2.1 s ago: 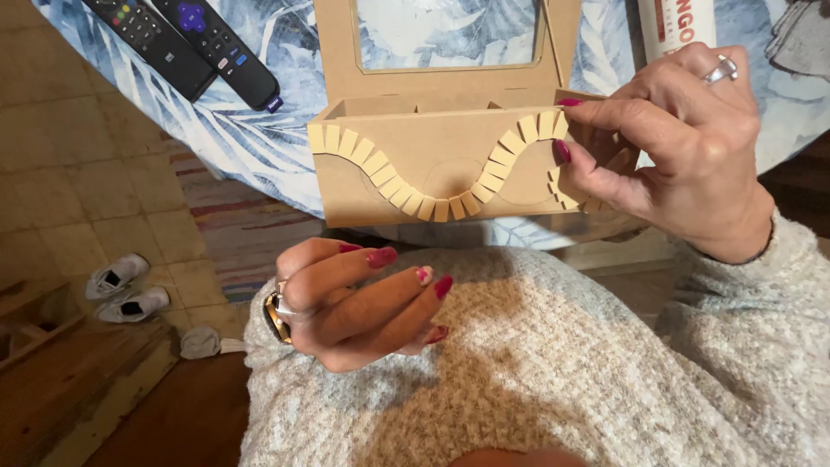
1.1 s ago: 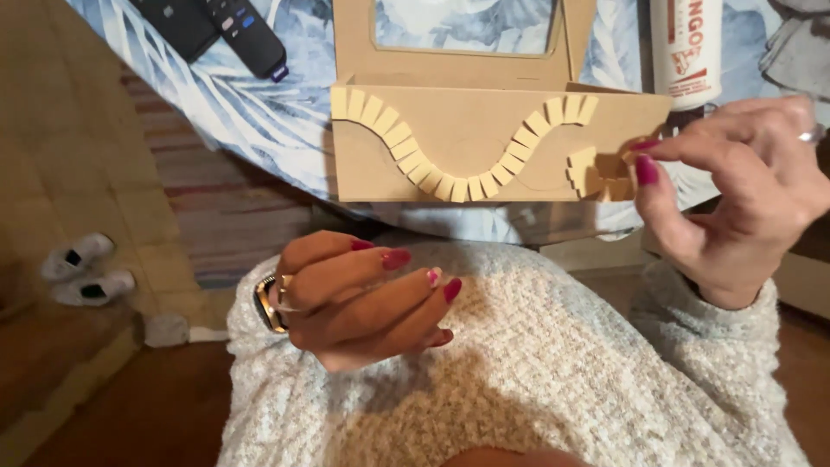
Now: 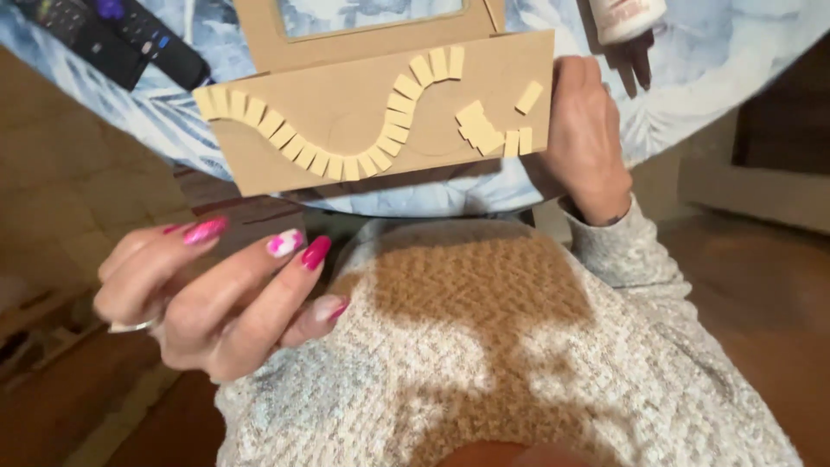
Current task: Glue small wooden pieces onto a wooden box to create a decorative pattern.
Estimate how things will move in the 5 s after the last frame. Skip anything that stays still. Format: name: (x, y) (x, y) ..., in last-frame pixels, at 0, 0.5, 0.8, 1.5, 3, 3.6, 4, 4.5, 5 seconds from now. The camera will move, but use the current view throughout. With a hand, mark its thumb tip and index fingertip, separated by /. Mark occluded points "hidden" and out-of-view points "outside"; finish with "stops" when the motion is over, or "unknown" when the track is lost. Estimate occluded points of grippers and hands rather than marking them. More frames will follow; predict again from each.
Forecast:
long thin wooden skewer: hidden (683, 88) (589, 120) (528, 183) (547, 183) (558, 177) (559, 178) (563, 178) (570, 180)
left hand: (341, 295)/(313, 247) (337, 297)/(295, 188) (328, 247)/(317, 165) (320, 287)/(319, 187) (318, 249)/(327, 178) (322, 260)/(322, 180) (329, 276)/(325, 175) stops
right hand: (537, 97)/(558, 77) (679, 77)/(671, 78) (564, 119)/(567, 106) (475, 197)/(484, 168) (481, 181)/(470, 163) (487, 173)/(480, 159) (481, 168)/(477, 156) (477, 168)/(475, 152) (487, 171)/(489, 157)

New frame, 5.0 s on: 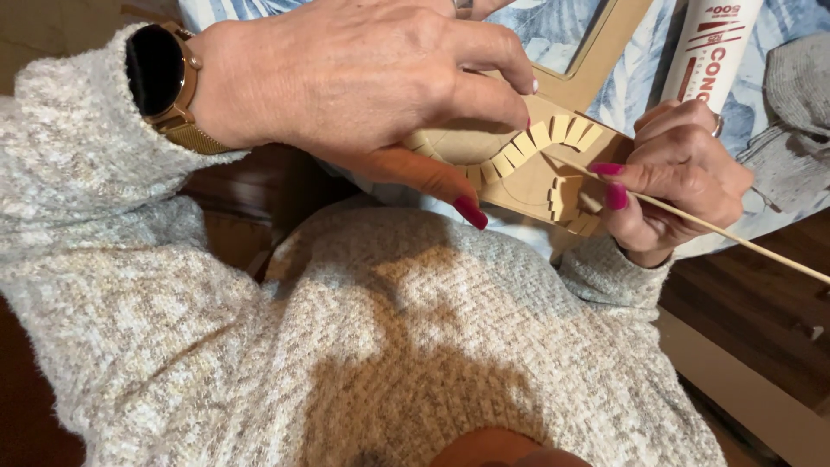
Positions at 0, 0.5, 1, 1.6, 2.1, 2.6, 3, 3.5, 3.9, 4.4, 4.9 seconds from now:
left hand: (464, 213)/(521, 116) (471, 212)/(535, 100) (471, 212)/(543, 121) (472, 215)/(537, 118) (469, 218)/(535, 120) (466, 212)/(536, 119) (471, 218)/(536, 113) (465, 216)/(526, 118) (473, 217)/(519, 126) (458, 213)/(512, 130) (457, 210)/(519, 130)
right hand: (607, 181)/(618, 171) (613, 178)/(624, 169) (607, 184)/(616, 169) (607, 190)/(617, 178) (603, 185)/(616, 173) (603, 187)/(614, 174) (635, 182)/(643, 183) (631, 176)/(640, 175) (614, 183)/(625, 185) (604, 193)/(611, 179) (602, 199)/(615, 178)

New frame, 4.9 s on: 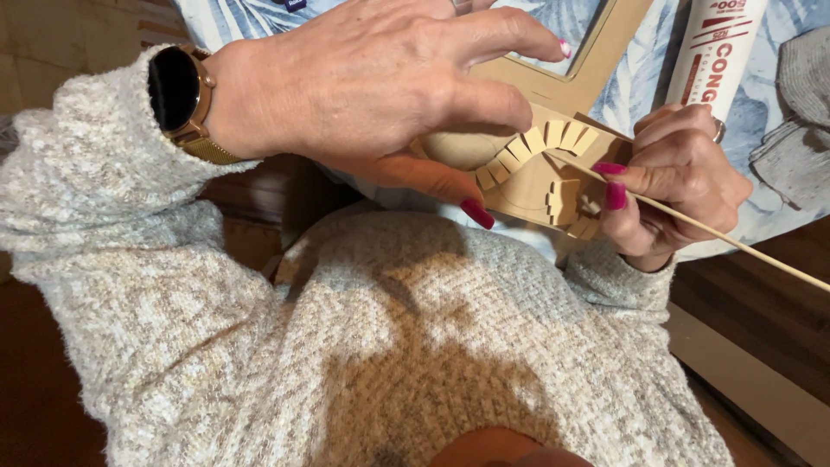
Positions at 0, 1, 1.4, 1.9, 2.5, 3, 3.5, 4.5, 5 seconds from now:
long thin wooden skewer: (690, 221) (692, 226) (692, 229) (750, 182) (804, 173) (794, 185) (786, 193) (777, 194) (798, 172)
small rectangular wooden piece: (585, 140) (585, 140) (585, 140) (585, 140) (585, 140) (585, 140) (585, 140) (585, 140) (604, 135)
left hand: (460, 207)/(521, 127) (479, 211)/(539, 114) (474, 213)/(540, 122) (470, 241)/(536, 64) (351, 250)/(392, 108) (325, 238)/(360, 97) (325, 241)/(369, 103) (328, 241)/(372, 104) (339, 233)/(378, 103)
right hand: (610, 196)/(623, 175) (616, 183)/(626, 178) (614, 186)/(626, 182) (748, 199)/(739, 181) (755, 168)/(724, 142) (713, 159)/(700, 144) (701, 172)/(688, 152) (706, 166)/(691, 157) (726, 134)/(702, 120)

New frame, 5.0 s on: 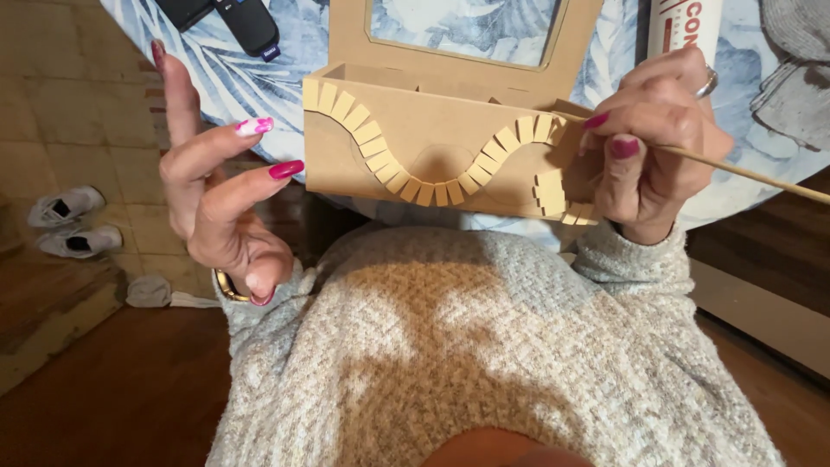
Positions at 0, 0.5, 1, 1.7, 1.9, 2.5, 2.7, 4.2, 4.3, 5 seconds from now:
long thin wooden skewer: (700, 158) (696, 161) (694, 162) (702, 166) (695, 172) (688, 170) (689, 169) (719, 171) (718, 175) (711, 182)
right hand: (617, 133)/(605, 118) (616, 140)/(604, 124) (613, 138)/(605, 126) (630, 159)/(610, 133) (618, 166)/(605, 136) (604, 153)/(597, 132) (607, 152)/(599, 131) (640, 178)/(626, 146) (634, 179)/(626, 150) (621, 179)/(614, 156)

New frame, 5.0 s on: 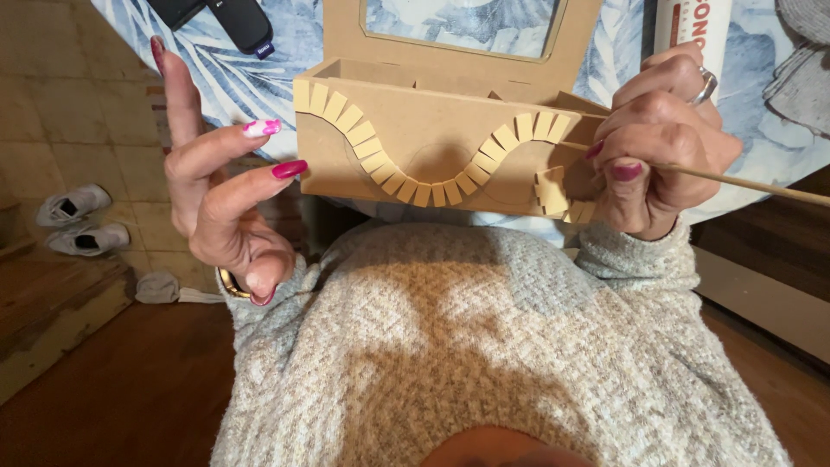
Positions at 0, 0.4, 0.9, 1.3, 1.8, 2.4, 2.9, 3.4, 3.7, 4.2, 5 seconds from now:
long thin wooden skewer: (703, 173) (701, 173) (695, 169) (697, 168) hidden hidden (553, 142) stops
white glue bottle with brown nozzle: (694, 22) (694, 22) (694, 22) (694, 22) (694, 22) (694, 22) (694, 22) (694, 22) (694, 22) outside (761, 228)
small rectangular wooden piece: hidden hidden hidden hidden hidden hidden hidden hidden hidden (517, 236) (535, 188)
small rectangular wooden piece: (558, 128) (554, 129) (552, 129) (556, 130) (516, 97) stops
left hand: (250, 296)/(288, 166) (249, 295)/(287, 167) (245, 304)/(286, 167) (248, 297)/(285, 170) (264, 319)/(279, 204) (389, 367)/(405, 304) (493, 315)/(507, 287) (498, 271)/(524, 253) (493, 266)/(512, 257) (506, 243)/(510, 223) (534, 197)/(521, 180)
right hand: (616, 171)/(610, 146) (614, 174)/(609, 147) (613, 166)/(609, 136) (613, 172)/(607, 138) (647, 112)/(642, 122) (567, 104)/(620, 104) (645, 133)/(680, 129) (533, 254)/(538, 260) (529, 255)/(538, 263) (661, 10)/outside (782, 246)/outside

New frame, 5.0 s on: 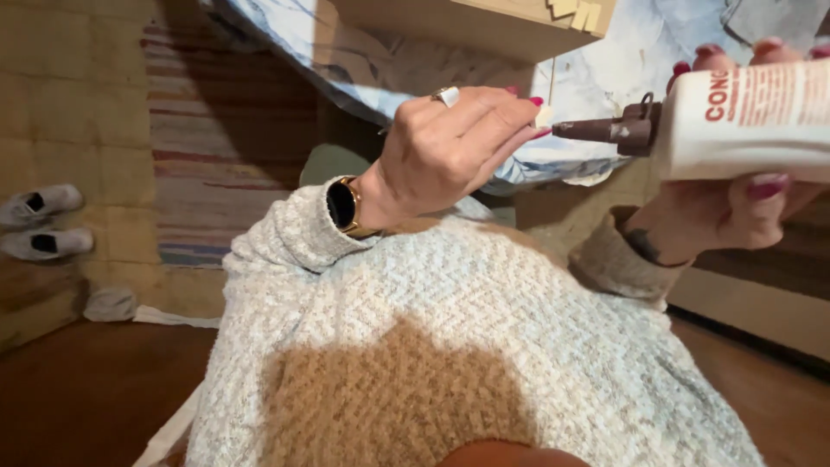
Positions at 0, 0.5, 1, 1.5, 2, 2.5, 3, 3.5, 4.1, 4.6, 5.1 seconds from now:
white glue bottle with brown nozzle: (750, 122) (727, 124) (705, 140) (791, 60) (706, 15) stops
small rectangular wooden piece: (542, 117) (549, 118) (544, 119) (554, 146) (574, 145) (566, 189) (560, 213) (574, 93) (545, 89) stops
left hand: (541, 129)/(530, 106) (540, 130)/(537, 105) (540, 129)/(535, 107) (539, 150)/(544, 137) (544, 145)/(550, 151) (535, 183)/(540, 190) (539, 213)/(548, 222) (420, 221)/(424, 201) (401, 202)/(399, 192) (388, 206)/(395, 190) (387, 203)/(401, 176)
right hand: (767, 174)/(807, 60) (751, 164)/outside (726, 169)/outside (787, 59)/(824, 22) (690, 47)/(745, 12) (590, 198)/(593, 186) (604, 231)/(583, 212) (609, 90)/(604, 65) (583, 124)/(585, 72) (544, 116)/(589, 67) (543, 107)/(585, 67)

